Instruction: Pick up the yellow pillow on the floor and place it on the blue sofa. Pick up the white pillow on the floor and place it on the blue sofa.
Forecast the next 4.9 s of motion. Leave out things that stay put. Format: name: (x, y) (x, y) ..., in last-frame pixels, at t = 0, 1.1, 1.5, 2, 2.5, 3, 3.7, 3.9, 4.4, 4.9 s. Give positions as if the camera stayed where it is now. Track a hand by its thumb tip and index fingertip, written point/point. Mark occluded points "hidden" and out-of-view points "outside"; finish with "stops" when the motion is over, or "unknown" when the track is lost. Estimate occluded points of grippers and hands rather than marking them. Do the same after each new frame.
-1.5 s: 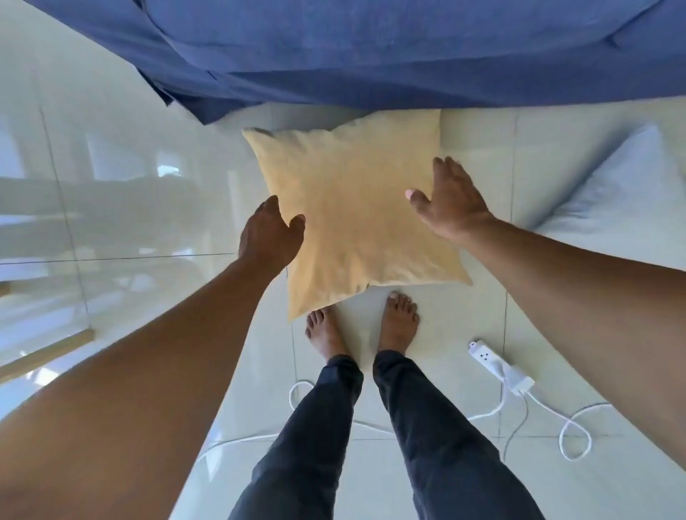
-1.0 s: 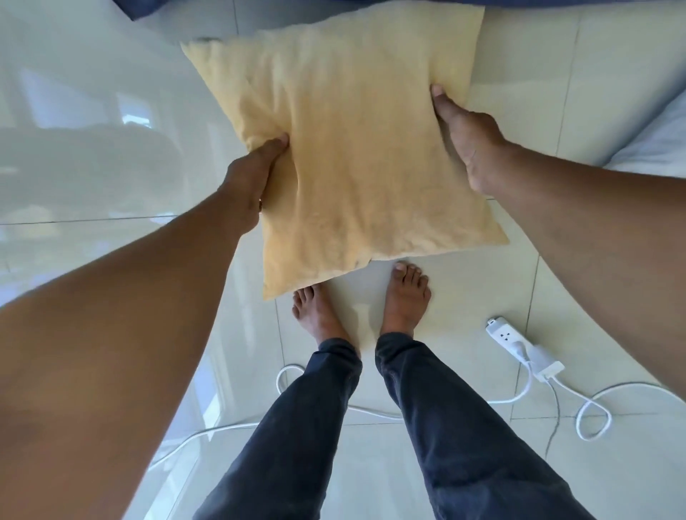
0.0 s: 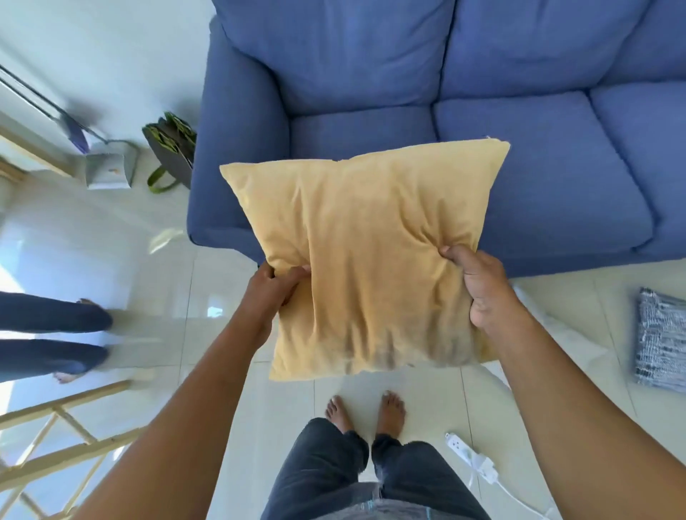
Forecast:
yellow pillow: (372, 259) (360, 98) (358, 116) (355, 108) (342, 106) stops
white pillow: (549, 338) (549, 338) (549, 338) (549, 338) (549, 338) (549, 338) (549, 338) (549, 338) (549, 338) (541, 349)
left hand: (310, 267)/(305, 261) (285, 63)/(283, 52) (307, 70)/(302, 65) (284, 7)/(282, 7) (311, 45)/(314, 50) (411, 75)/(400, 56) (611, 237)/(605, 205) (627, 282)/(620, 253) (539, 313)/(528, 300) (536, 327)/(522, 329)
right hand: (439, 249)/(440, 249) (405, 15)/(411, 22) (398, 46)/(403, 44) outside (430, 25)/(430, 42) (476, 86)/(505, 76) outside outside (592, 358)/(609, 374) (581, 352)/(570, 369)

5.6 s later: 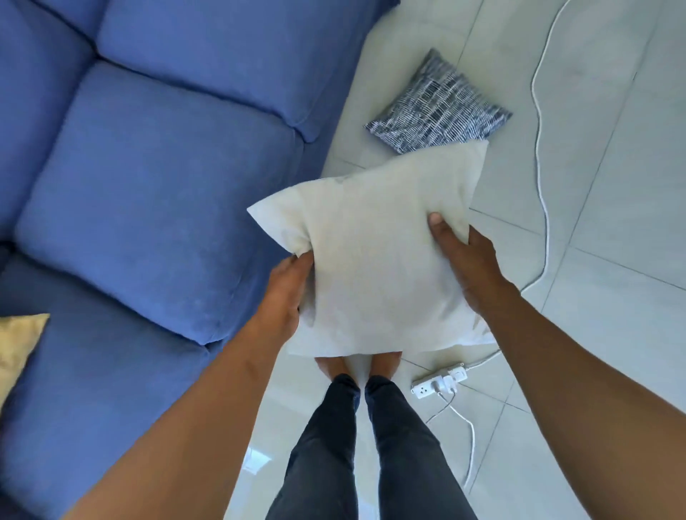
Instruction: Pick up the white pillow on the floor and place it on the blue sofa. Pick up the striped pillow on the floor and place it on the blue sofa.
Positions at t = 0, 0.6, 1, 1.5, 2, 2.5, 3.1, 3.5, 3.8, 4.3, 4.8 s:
white pillow: (381, 257) (347, 214) (262, 149) (134, 95) (58, 113) (26, 133) (31, 143) (25, 140) (19, 139) stops
left hand: (318, 249)/(318, 253) (186, 252)/(192, 220) outside outside outside outside outside outside outside outside outside
right hand: (432, 214)/(431, 226) (463, 151)/(450, 162) outside/(302, 9) outside outside outside outside outside outside outside outside

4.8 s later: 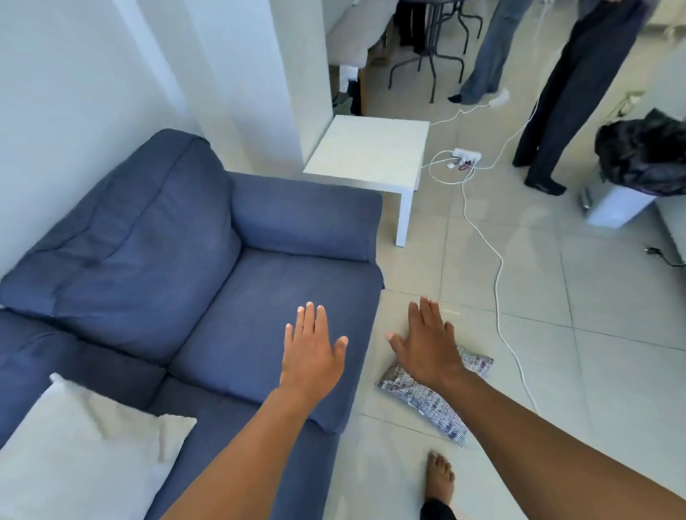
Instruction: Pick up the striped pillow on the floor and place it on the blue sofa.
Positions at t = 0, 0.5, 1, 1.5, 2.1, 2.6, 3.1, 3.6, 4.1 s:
black-and-white striped pillow: (431, 395) (431, 395) (431, 395) (438, 373) (444, 350) (418, 283) (312, 265) (229, 265) (208, 276)
left hand: (346, 331)/(322, 302) (422, 320)/(401, 299) (424, 329)/(409, 322) (420, 347)/(404, 345) (429, 330)/(431, 328) (394, 271)/(388, 269) (294, 268)/(284, 272) (207, 264)/(205, 275) (200, 287)/(190, 295)
right hand: (397, 328)/(420, 301) (487, 320)/(505, 308) (480, 345)/(498, 346) (466, 366)/(469, 378) (465, 324)/(466, 333) (436, 252)/(438, 255) (324, 236)/(325, 233) (245, 237)/(239, 228) (226, 245)/(225, 241)

